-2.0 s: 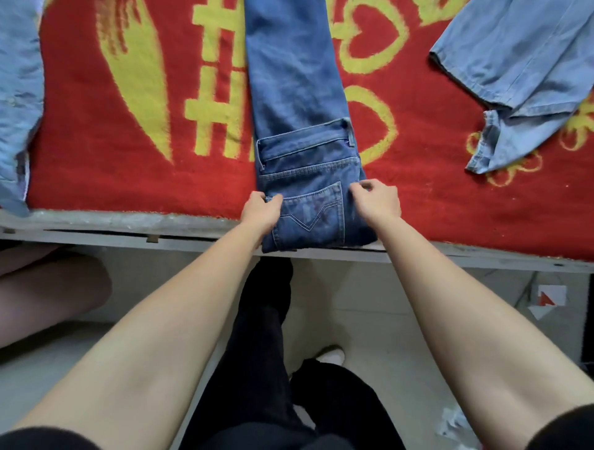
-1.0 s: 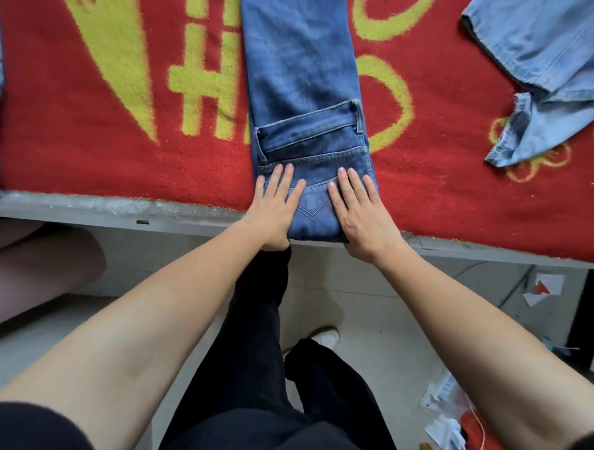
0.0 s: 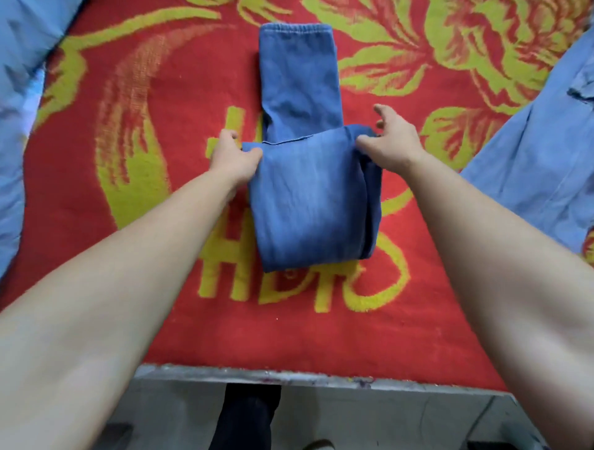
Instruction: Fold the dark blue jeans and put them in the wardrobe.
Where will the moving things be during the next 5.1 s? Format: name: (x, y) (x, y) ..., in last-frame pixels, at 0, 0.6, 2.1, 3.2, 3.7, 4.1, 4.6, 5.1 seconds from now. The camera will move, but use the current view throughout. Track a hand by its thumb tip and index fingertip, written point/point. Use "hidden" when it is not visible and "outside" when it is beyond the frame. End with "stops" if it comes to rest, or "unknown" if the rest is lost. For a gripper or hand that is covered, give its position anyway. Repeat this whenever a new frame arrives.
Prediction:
dark blue jeans: (308, 176) (310, 175) (310, 243) (316, 274) (317, 285) (319, 308) (354, 288) hidden
left hand: (261, 150)/(241, 137) (293, 167)/(277, 139) (300, 128)/(299, 124) (304, 240)/(292, 186) (300, 273)/(287, 221) (288, 291)/(290, 277) (237, 389)/(237, 321) unknown
right hand: (358, 141)/(373, 111) (322, 169)/(335, 140) (335, 123)/(336, 127) (344, 242)/(343, 193) (335, 275)/(329, 210) (345, 288)/(339, 264) (457, 377)/(454, 242) unknown

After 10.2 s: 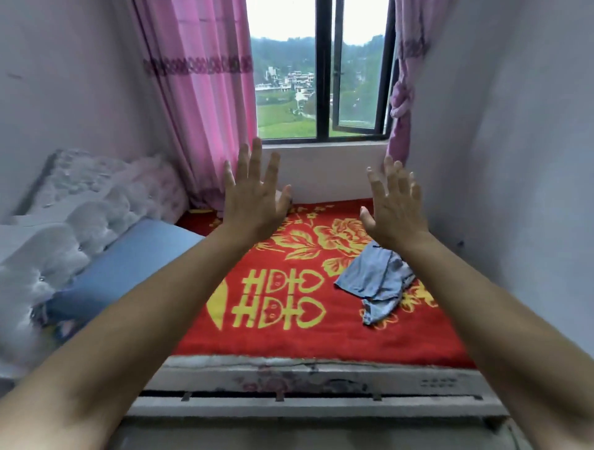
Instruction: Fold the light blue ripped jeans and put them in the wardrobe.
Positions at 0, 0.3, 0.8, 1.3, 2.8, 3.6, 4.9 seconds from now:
light blue ripped jeans: (381, 308) (381, 308) (381, 308) (381, 308) (381, 308) (385, 327) (411, 303)
light blue cargo jeans: (376, 274) (376, 274) (376, 274) (376, 274) (369, 314) (378, 306) (364, 288)
left hand: (289, 186)/(273, 148) (330, 189)/(320, 162) (379, 212)/(373, 195) (382, 254)/(374, 243) (368, 286)/(366, 289) (397, 279)/(384, 275) (400, 300)/(399, 290)
right hand: (363, 211)/(373, 171) (390, 202)/(396, 173) (429, 219)/(436, 200) (422, 258)/(424, 246) (405, 312)/(412, 319) (419, 290)/(420, 298) (418, 293)/(417, 278)

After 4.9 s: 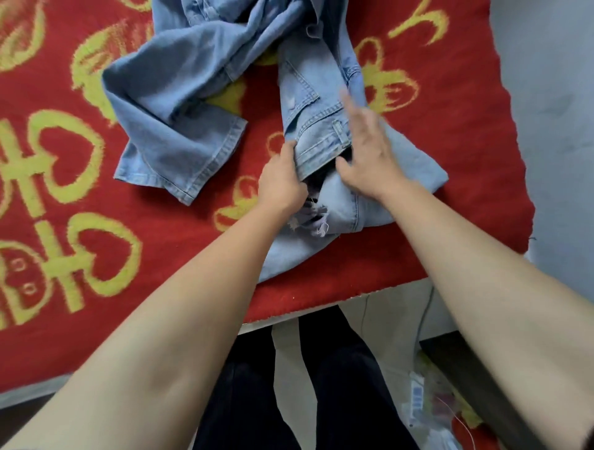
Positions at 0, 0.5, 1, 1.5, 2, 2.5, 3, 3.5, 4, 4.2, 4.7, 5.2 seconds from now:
light blue ripped jeans: (325, 167) (294, 215) hidden hidden hidden hidden hidden outside outside outside outside outside
left hand: (296, 182)/(293, 142) (264, 227)/(253, 171) unknown
right hand: (340, 157)/(342, 99) (307, 149)/(336, 137) unknown

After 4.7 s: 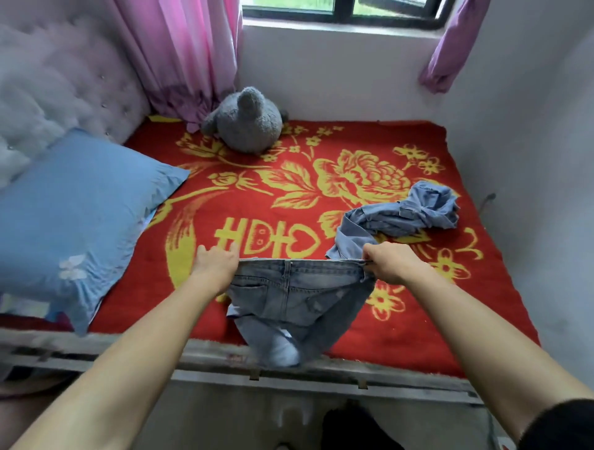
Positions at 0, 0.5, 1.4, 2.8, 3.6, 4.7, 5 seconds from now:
light blue ripped jeans: (295, 306) (274, 207) (278, 129) (273, 279) (275, 279) (279, 258) (278, 258)
left hand: (218, 263)/(229, 246) (209, 130)/(225, 126) (213, 111)/(227, 103) (218, 334)/(224, 332) (255, 324)/(255, 310) (251, 201)/(246, 188) (258, 202)/(253, 193)
right hand: (367, 264)/(370, 261) (353, 128)/(353, 134) (344, 112)/(343, 110) (314, 350)/(314, 347) (300, 335)/(302, 318) (275, 240)/(286, 229) (275, 240)/(286, 228)

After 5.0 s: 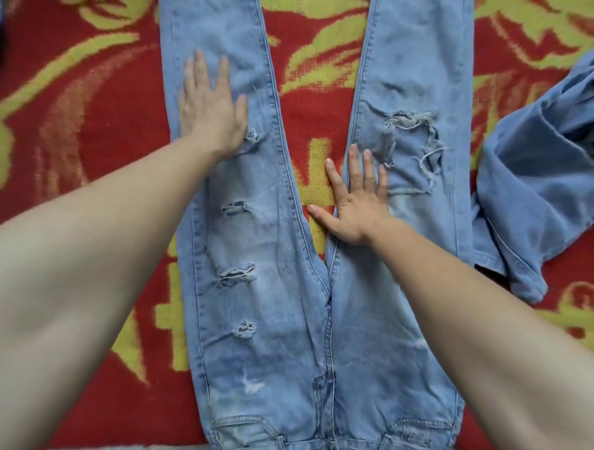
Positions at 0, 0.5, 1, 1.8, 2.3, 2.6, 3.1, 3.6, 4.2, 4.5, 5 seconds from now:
light blue ripped jeans: (325, 255) (321, 272) (319, 283) (278, 319) (263, 303) (259, 298) (261, 266) (251, 242) (235, 191) (237, 195) (238, 230)
left hand: (240, 94)/(217, 57) (401, 341)/(388, 323) (444, 398)/(431, 397) (302, 445)/(302, 436) (210, 409)/(202, 401) (208, 377)/(194, 386) (210, 232)/(202, 223) (209, 204)/(199, 205) (196, 183)/(192, 188) (196, 182)/(190, 187) (188, 198)/(187, 206)
right hand: (311, 206)/(330, 159) (467, 239)/(462, 254) (457, 294)/(460, 293) (284, 283)/(290, 241) (195, 282)/(210, 239) (199, 272)/(213, 241) (334, 163)/(345, 169) (317, 48)/(341, 41) (182, 7)/outside (170, 32)/(195, 8) (219, 195)/(232, 154)

